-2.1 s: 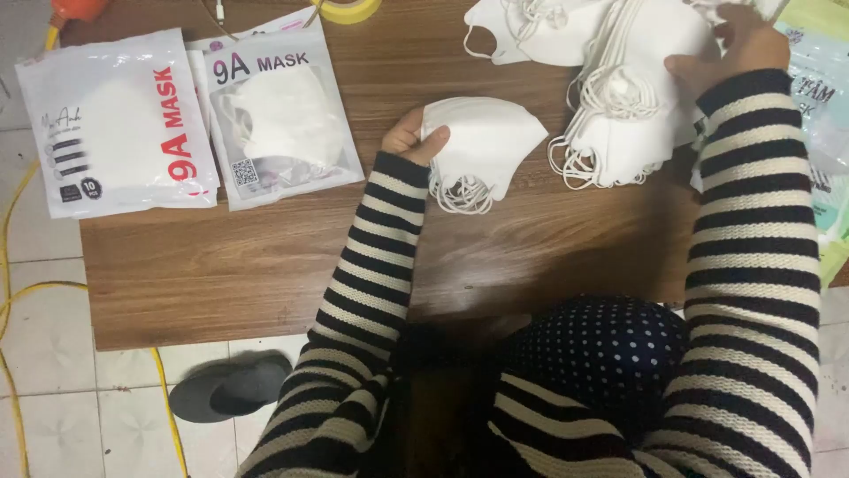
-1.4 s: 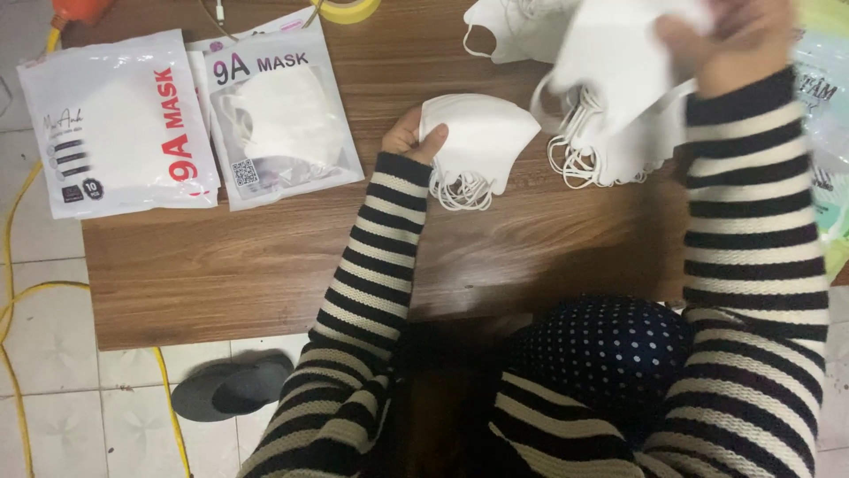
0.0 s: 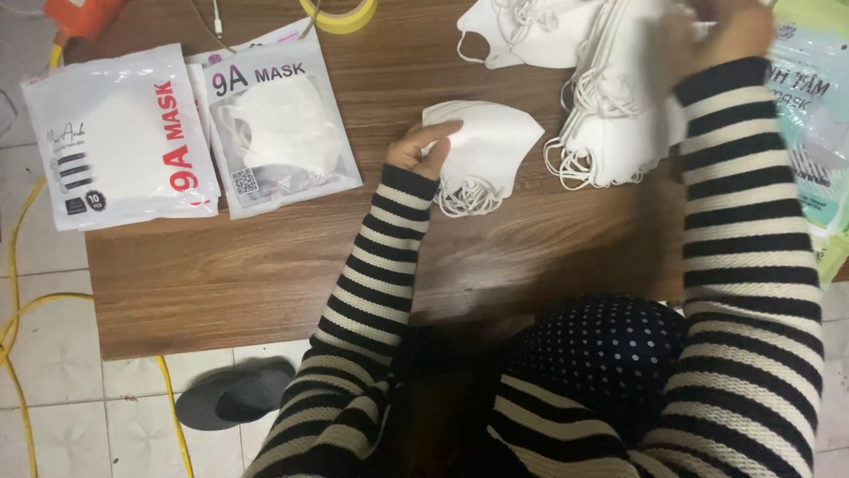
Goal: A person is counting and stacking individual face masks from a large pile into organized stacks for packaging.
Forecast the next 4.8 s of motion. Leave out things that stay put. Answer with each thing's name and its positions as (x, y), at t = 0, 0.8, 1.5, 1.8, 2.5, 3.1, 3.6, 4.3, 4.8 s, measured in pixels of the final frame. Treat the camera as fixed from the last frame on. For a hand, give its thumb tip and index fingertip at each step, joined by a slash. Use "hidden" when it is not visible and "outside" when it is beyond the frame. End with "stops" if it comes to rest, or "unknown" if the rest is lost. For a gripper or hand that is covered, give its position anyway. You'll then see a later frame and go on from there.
stack of white face masks: (480, 150) (477, 144) (480, 150) (482, 151) (475, 133) (477, 153) (467, 147) (558, 97) hidden
stack of white face masks: hidden hidden hidden hidden hidden hidden hidden (396, 125) (480, 146)
white folded face mask: (642, 53) (625, 49) (489, 148) (490, 148) (476, 127) hidden hidden hidden hidden
white folded face mask: hidden hidden (644, 47) (644, 47) (606, 60) (485, 145) (448, 113) hidden hidden
left hand: (448, 137)/(459, 130) (450, 144)/(456, 117) (451, 126)/(446, 148) (454, 127)/(459, 134) (432, 115)/(441, 107) (441, 124)/(459, 117) (390, 106)/(405, 89) (375, 107)/(390, 88) (434, 123)/(442, 114)
right hand: (662, 11)/(676, 12) (652, 22)/(676, 12) (557, 73)/(561, 66) (657, 37)/(703, 6) (623, 32)/(641, 24) (501, 113)/(511, 110) (510, 83)/(512, 89) (562, 97)/(600, 34) (664, 51)/outside

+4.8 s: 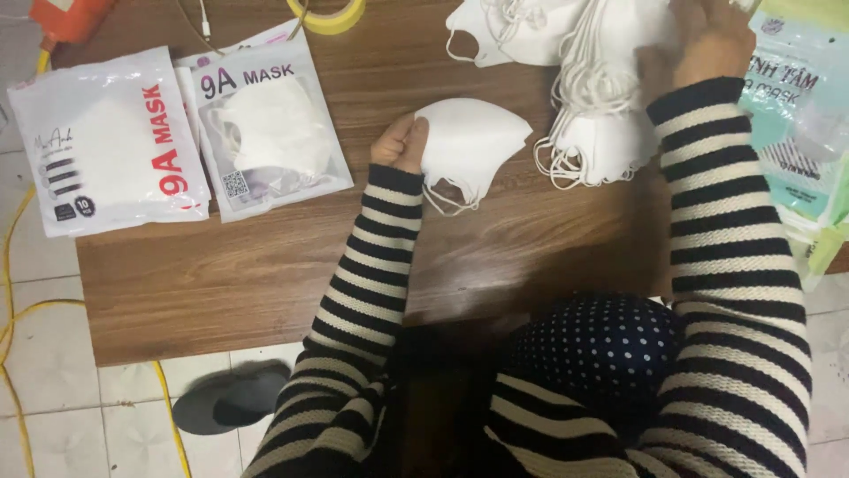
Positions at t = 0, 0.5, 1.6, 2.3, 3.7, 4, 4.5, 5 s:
stack of white face masks: (470, 143) (451, 146) (475, 138) (471, 140) (460, 149) (475, 155) (476, 150) (475, 141)
white folded face mask: (639, 46) (511, 131) (479, 136) (474, 138) hidden hidden hidden hidden
white folded face mask: hidden hidden hidden (630, 49) (484, 148) (477, 153) (479, 149) (478, 140)
left hand: (423, 121)/(432, 111) (432, 122)/(446, 119) (430, 118)/(439, 109) (427, 119)/(437, 110) (432, 120)/(444, 113) (439, 126)/(449, 117) (439, 128)/(448, 116) (432, 121)/(440, 109)
right hand: (653, 45)/outside (525, 94)/(533, 94) (639, 21)/outside (628, 52)/(685, 7) (486, 133)/(495, 123) (473, 139)/(488, 128) (507, 100)/(512, 82) (635, 47)/(675, 28)

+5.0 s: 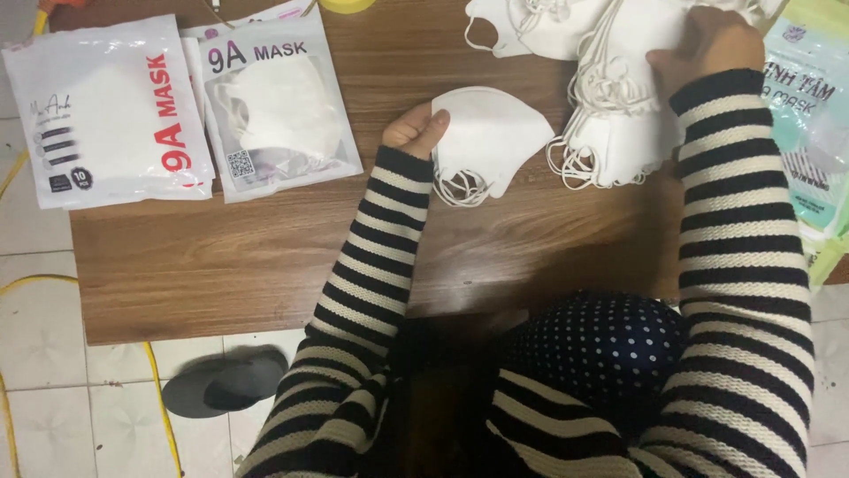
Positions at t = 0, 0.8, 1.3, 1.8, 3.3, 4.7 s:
white folded face mask: (645, 46) (555, 104) (503, 137) (487, 142) (486, 126) hidden
white folded face mask: hidden hidden hidden (650, 48) (650, 48) (488, 141)
left hand: (446, 114)/(454, 102) (446, 114)/(452, 103) (450, 115)/(457, 101) (456, 121)/(463, 105) (450, 121)/(457, 98) (452, 116)/(456, 135)

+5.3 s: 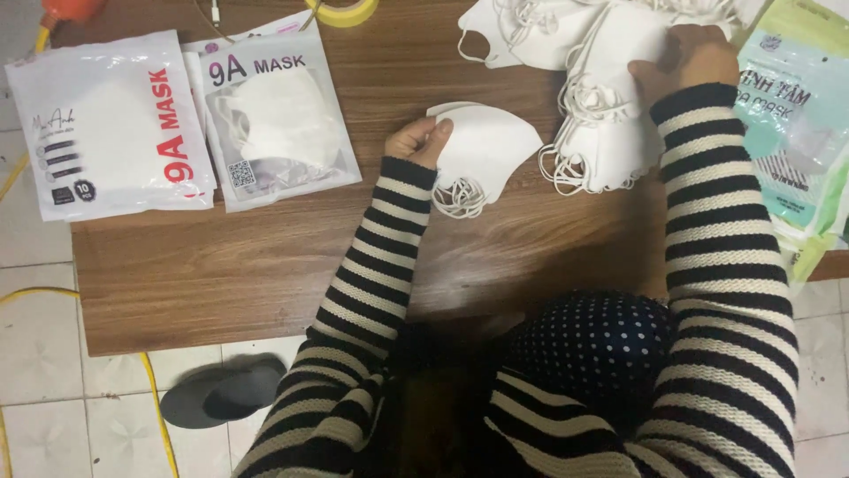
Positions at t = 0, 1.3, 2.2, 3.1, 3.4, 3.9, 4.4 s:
white folded face mask: (629, 56) (494, 136) (483, 145) (487, 143) (486, 143) (485, 142) (480, 139)
left hand: (450, 123)/(454, 139) (439, 114)/(450, 127) (450, 120)/(462, 122) (441, 116)/(450, 116) stops
right hand: (633, 62)/(674, 35) (506, 119)/(511, 115) (493, 124)/(506, 114) (632, 61)/(675, 38) (630, 62)/(671, 47) (629, 62)/(671, 35) (641, 40)/(676, 37)

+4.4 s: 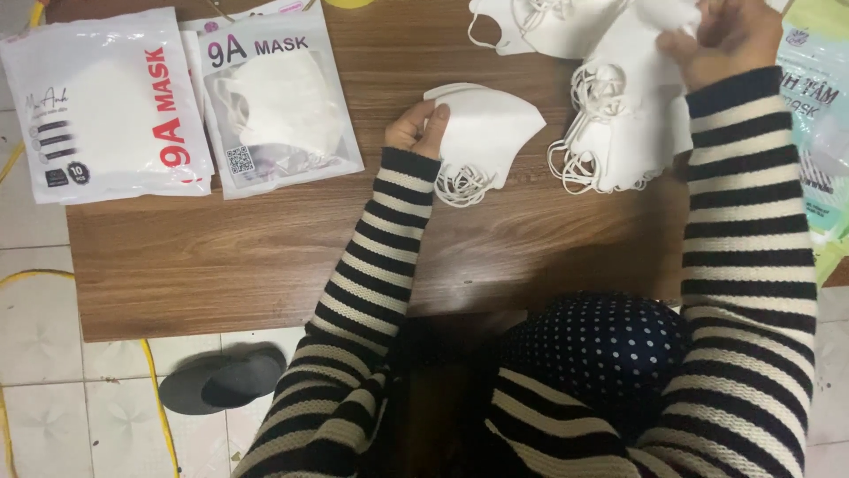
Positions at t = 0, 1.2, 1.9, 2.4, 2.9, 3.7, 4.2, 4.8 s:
stack of white face masks: (483, 135) (489, 148) (495, 148) (496, 146) (491, 138) (494, 153) (495, 147) (500, 144)
white folded face mask: (642, 56) (495, 148) (501, 149) (503, 145) (496, 136) hidden hidden hidden
white folded face mask: hidden (647, 51) (647, 51) (647, 51) (589, 92) (502, 153) (500, 148) (507, 145)
left hand: (446, 106)/(453, 105) (470, 125)/(474, 114) (461, 120)/(466, 115) (457, 119)/(460, 91) (459, 127)/(471, 114) (467, 123)/(475, 120) (461, 119)/(468, 119) (464, 117)/(467, 115)
right hand: (662, 33)/(700, 31) (496, 122)/(513, 137) (648, 56)/(701, 12) (641, 60)/(692, 33) unknown

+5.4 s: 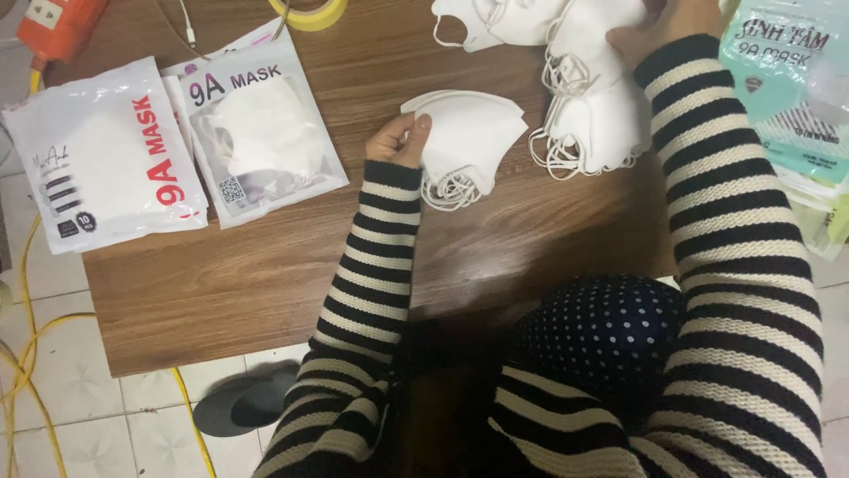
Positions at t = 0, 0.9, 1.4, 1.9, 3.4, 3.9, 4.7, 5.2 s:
white folded face mask: (597, 32) (527, 92) (478, 134) (471, 144) hidden hidden hidden hidden
white folded face mask: hidden hidden hidden (625, 30) (478, 154) (463, 139) stops
white folded face mask: hidden hidden hidden hidden (615, 32) (615, 32) (615, 32) (554, 59)
left hand: (429, 118)/(433, 117) (419, 113)/(424, 109) (426, 116)/(438, 114) (429, 117)/(446, 126) (442, 125)/(453, 132) (421, 118)/(428, 117) (427, 118)/(432, 108) (429, 119)/(435, 114)

